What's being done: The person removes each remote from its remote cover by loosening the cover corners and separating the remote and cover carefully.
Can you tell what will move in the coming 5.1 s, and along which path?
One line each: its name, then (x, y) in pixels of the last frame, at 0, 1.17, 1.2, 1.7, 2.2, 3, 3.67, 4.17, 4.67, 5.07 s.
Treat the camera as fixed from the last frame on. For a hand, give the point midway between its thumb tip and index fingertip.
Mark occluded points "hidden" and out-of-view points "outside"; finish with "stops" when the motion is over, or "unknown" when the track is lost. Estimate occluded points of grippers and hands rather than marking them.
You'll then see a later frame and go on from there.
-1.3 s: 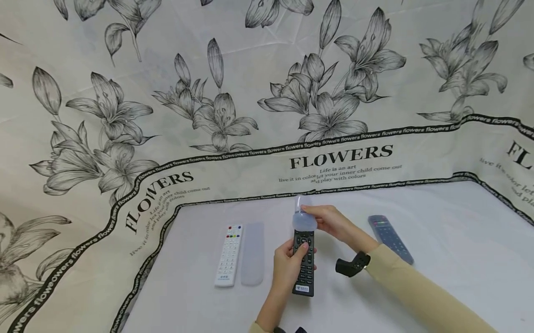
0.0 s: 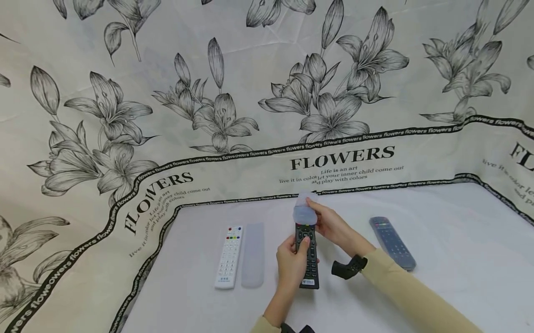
black remote with colored buttons: (307, 252) (313, 258) (313, 259) (308, 260) (316, 252) (311, 256) (308, 256) (304, 253) (320, 268) (307, 258)
translucent silicone remote cover: (305, 210) (309, 210) (309, 211) (310, 214) (316, 205) (309, 208) (305, 209) (301, 205) (313, 191) (312, 198)
left hand: (316, 234) (325, 243) (325, 244) (320, 241) (325, 236) (319, 241) (315, 239) (314, 237) (327, 249) (313, 246)
right hand: (313, 201) (317, 203) (317, 203) (313, 208) (314, 199) (320, 207) (316, 205) (312, 200) (322, 187) (322, 193)

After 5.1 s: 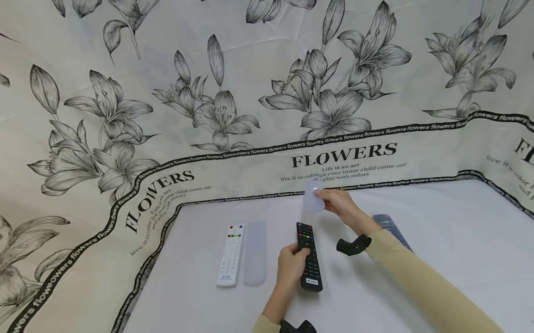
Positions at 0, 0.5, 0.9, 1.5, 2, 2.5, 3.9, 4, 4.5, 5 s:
translucent silicone remote cover: (314, 196) (316, 200) (319, 204) (317, 206) (321, 205) (322, 209) (330, 222) (331, 223) (333, 232) (332, 241)
left hand: (314, 244) (310, 239) (306, 242) (316, 220) (323, 223) (327, 231) (336, 252) (335, 254) (332, 250) (337, 258)
right hand: (324, 191) (327, 195) (329, 198) (329, 196) (333, 196) (332, 196) (339, 195) (339, 198) (344, 213) (342, 221)

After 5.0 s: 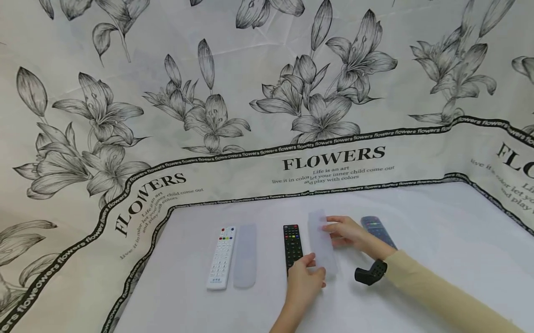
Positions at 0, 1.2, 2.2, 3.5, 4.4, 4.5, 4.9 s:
dark rounded remote: (379, 235) (379, 235) (379, 235) (398, 241) (395, 235) stops
translucent silicone remote cover: (380, 236) (380, 236) (380, 236) (402, 242) (399, 237) stops
left hand: (326, 259) (341, 274) (353, 229) (381, 240) (381, 239) (381, 239) (378, 236)
right hand: (332, 223) (333, 232) (370, 210) (397, 227) (396, 231) (395, 230) (391, 229)

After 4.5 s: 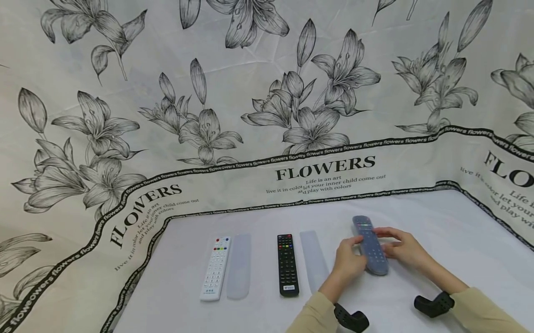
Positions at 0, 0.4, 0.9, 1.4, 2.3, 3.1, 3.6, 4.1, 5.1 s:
dark rounded remote: (370, 245) (369, 242) (366, 237) (363, 232) (368, 237) (372, 251) (373, 259) stops
translucent silicone remote cover: (371, 247) (370, 244) (367, 239) (363, 232) (371, 242) (374, 255) (375, 261) stops
left hand: (373, 248) (369, 245) (366, 241) (368, 233) (368, 228) (368, 243) (368, 251) (361, 246) (363, 235)
right hand: (387, 239) (383, 238) (382, 233) (379, 227) (381, 229) (383, 243) (385, 252) (386, 247) (374, 232)

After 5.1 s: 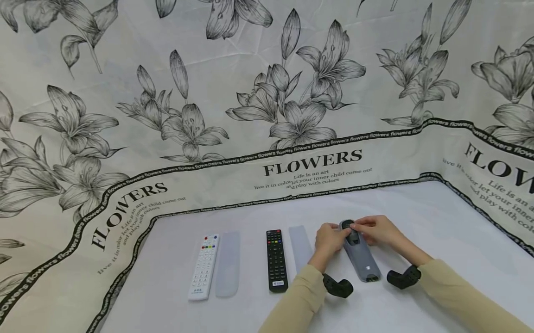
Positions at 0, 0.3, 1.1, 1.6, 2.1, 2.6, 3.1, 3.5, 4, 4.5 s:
dark rounded remote: (360, 251) (359, 248) (362, 247) (360, 243) (358, 245) (357, 239) (355, 237) (357, 239) (360, 242) (359, 243)
translucent silicone remote cover: (361, 254) (360, 252) (363, 251) (360, 249) (359, 251) (357, 245) (355, 244) (357, 245) (359, 248) (359, 250)
left hand: (351, 228) (351, 223) (353, 221) (355, 218) (352, 221) (353, 217) (352, 219) (354, 221) (357, 222) (357, 226)
right hand: (361, 224) (361, 219) (366, 216) (368, 216) (366, 220) (368, 217) (370, 215) (371, 214) (373, 218) (373, 221)

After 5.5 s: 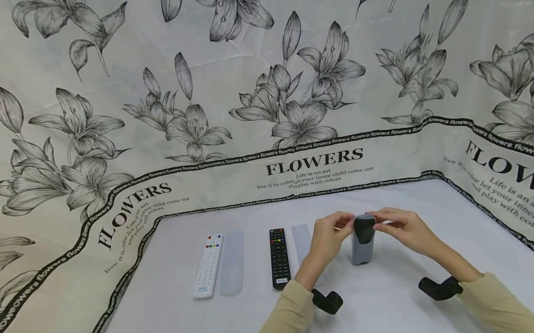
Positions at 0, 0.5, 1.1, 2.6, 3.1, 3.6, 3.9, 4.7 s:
left hand: (361, 220) (359, 219) (363, 221) (358, 229) (364, 229) (364, 231) (364, 232) (363, 239)
right hand: (378, 221) (377, 223) (381, 222) (375, 233) (380, 230) (382, 230) (382, 231) (380, 237)

